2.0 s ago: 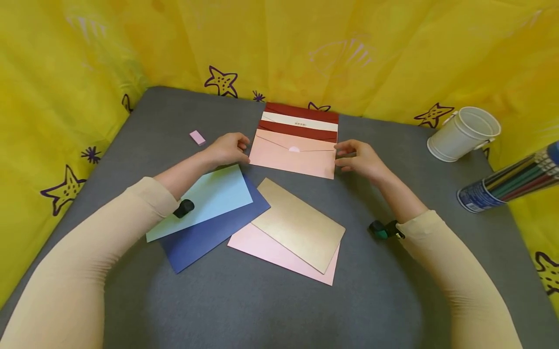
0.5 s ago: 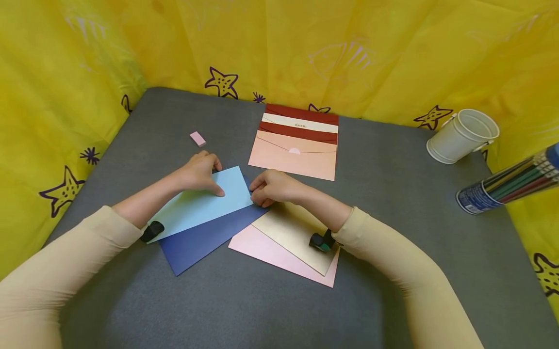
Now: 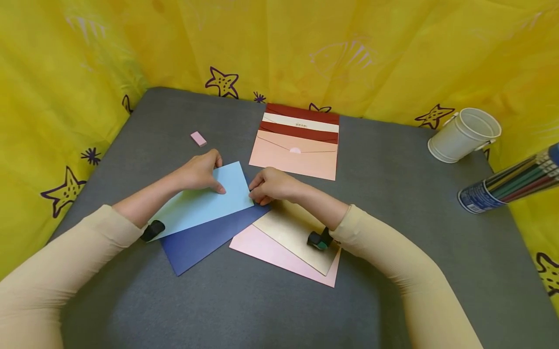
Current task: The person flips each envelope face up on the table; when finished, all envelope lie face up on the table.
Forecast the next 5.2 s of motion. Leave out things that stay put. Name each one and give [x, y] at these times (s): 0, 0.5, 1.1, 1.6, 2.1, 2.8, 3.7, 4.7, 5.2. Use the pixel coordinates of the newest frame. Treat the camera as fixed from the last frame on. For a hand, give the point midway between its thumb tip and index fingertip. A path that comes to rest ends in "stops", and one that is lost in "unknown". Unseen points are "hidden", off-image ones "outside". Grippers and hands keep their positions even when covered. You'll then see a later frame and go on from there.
light blue envelope: [204, 201] [215, 189] [253, 174] [282, 161] [295, 151] [299, 151] [301, 160] [308, 158] [308, 158]
left hand: [217, 179] [227, 168] [224, 162] [229, 155] [240, 151] [245, 141] [250, 150] [251, 150] [277, 179]
right hand: [245, 194] [255, 184] [297, 174] [323, 171] [336, 163] [340, 157] [338, 159] [339, 159] [326, 180]

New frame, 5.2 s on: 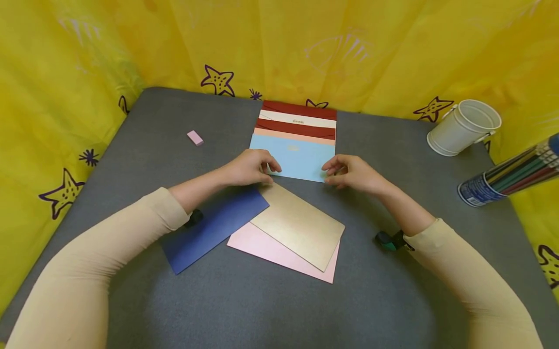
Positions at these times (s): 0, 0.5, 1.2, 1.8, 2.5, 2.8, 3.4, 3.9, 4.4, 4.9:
gold envelope: [295, 223] [295, 223] [295, 223] [306, 211] [314, 179] [308, 162] [305, 152] [298, 150] [293, 158] [290, 165]
left hand: [273, 177] [275, 194] [271, 197] [271, 182] [265, 164] [258, 153] [252, 143] [248, 142] [243, 148] [243, 156]
right hand: [322, 177] [315, 215] [316, 219] [330, 203] [343, 171] [350, 158] [353, 159] [347, 157] [337, 164] [332, 171]

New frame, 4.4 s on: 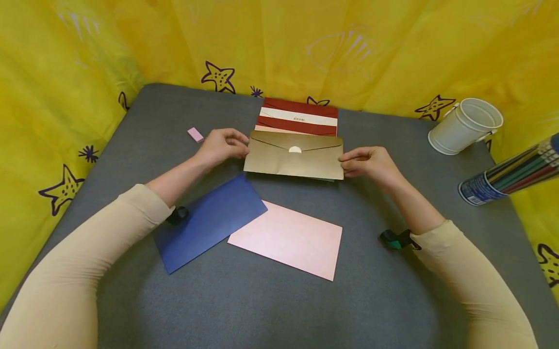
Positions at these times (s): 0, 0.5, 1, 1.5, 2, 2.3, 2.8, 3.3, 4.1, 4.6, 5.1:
dark blue envelope: [210, 222] [210, 222] [210, 222] [210, 222] [210, 222] [209, 223] [210, 223] [208, 226] [240, 191] [276, 163] [293, 144]
left hand: [244, 146] [244, 154] [243, 155] [239, 158] [229, 178] [227, 186] [225, 190] [221, 191] [232, 170] [227, 155] [238, 147]
right hand: [339, 162] [333, 170] [332, 170] [329, 167] [282, 188] [261, 205] [257, 214] [256, 210] [287, 180] [324, 164] [340, 154]

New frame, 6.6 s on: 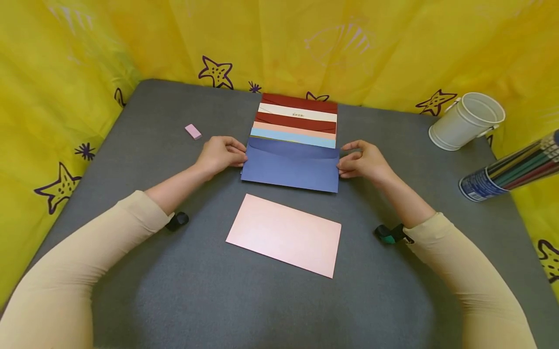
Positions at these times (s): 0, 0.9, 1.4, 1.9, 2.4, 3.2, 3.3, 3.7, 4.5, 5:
pink envelope: [285, 235] [285, 235] [285, 235] [285, 235] [285, 235] [287, 232] [291, 226] [302, 204] [311, 158] [311, 144]
left hand: [242, 154] [238, 159] [240, 155] [275, 187] [280, 216] [276, 211] [275, 207] [269, 180] [257, 153] [254, 142]
right hand: [338, 157] [332, 165] [335, 165] [326, 183] [317, 224] [325, 225] [327, 219] [337, 196] [354, 159] [356, 156]

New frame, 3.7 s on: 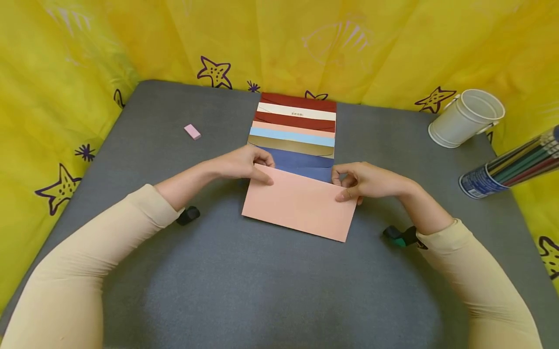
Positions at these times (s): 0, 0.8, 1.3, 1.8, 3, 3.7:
pink envelope: [300, 203] [310, 157] [310, 142] [304, 150] [291, 172] [284, 186]
left hand: [268, 179] [256, 153] [253, 142] [251, 140] [243, 146] [240, 162]
right hand: [336, 195] [353, 157] [355, 154] [353, 150] [337, 160] [330, 176]

